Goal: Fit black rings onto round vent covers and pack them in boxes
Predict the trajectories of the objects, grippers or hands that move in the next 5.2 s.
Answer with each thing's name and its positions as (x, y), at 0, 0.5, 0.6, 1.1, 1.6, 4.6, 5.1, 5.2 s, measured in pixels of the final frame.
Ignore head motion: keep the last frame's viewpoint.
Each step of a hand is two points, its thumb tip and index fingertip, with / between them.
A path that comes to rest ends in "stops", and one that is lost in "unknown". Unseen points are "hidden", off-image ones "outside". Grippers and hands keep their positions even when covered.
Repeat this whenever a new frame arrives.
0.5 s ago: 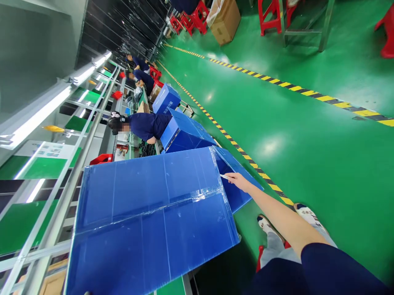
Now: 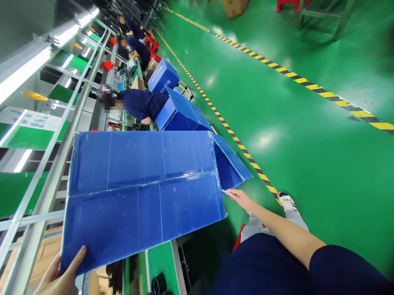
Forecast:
blue corrugated plastic box: hidden (156, 187) (163, 186) (115, 235) (119, 240) (154, 206) (156, 206) (157, 203)
small metal cutter blade: (227, 193) (241, 205) (250, 191) (124, 188) (123, 239) hidden hidden hidden
right hand: (229, 193)/(225, 192) (245, 208)/(243, 209) (251, 194)/(249, 194) (122, 183)/(124, 186) (107, 228)/(123, 236) (161, 193)/(157, 176) (187, 177)/(188, 168) (187, 175)/(190, 167)

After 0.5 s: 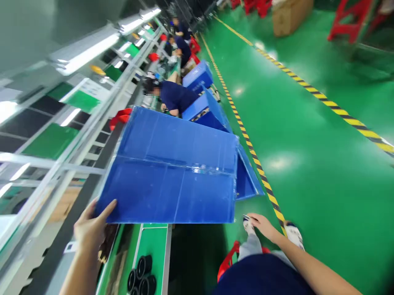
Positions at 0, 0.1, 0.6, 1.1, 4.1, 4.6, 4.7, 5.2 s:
blue corrugated plastic box: (175, 170) (183, 172) (146, 196) (147, 202) (167, 188) (168, 188) (169, 186) (175, 188)
small metal cutter blade: (247, 217) (259, 206) (171, 159) (160, 199) hidden hidden hidden hidden
left hand: (123, 197)/(106, 196) (124, 199)/(109, 197) (172, 213)/(141, 228) (184, 213)/(148, 239) unknown
right hand: (251, 221)/(247, 222) (261, 210)/(257, 209) (172, 154)/(170, 157) (155, 185)/(160, 198) (180, 177)/(181, 161) (202, 172)/(205, 164) (203, 170)/(206, 163) (216, 161)/(219, 167)

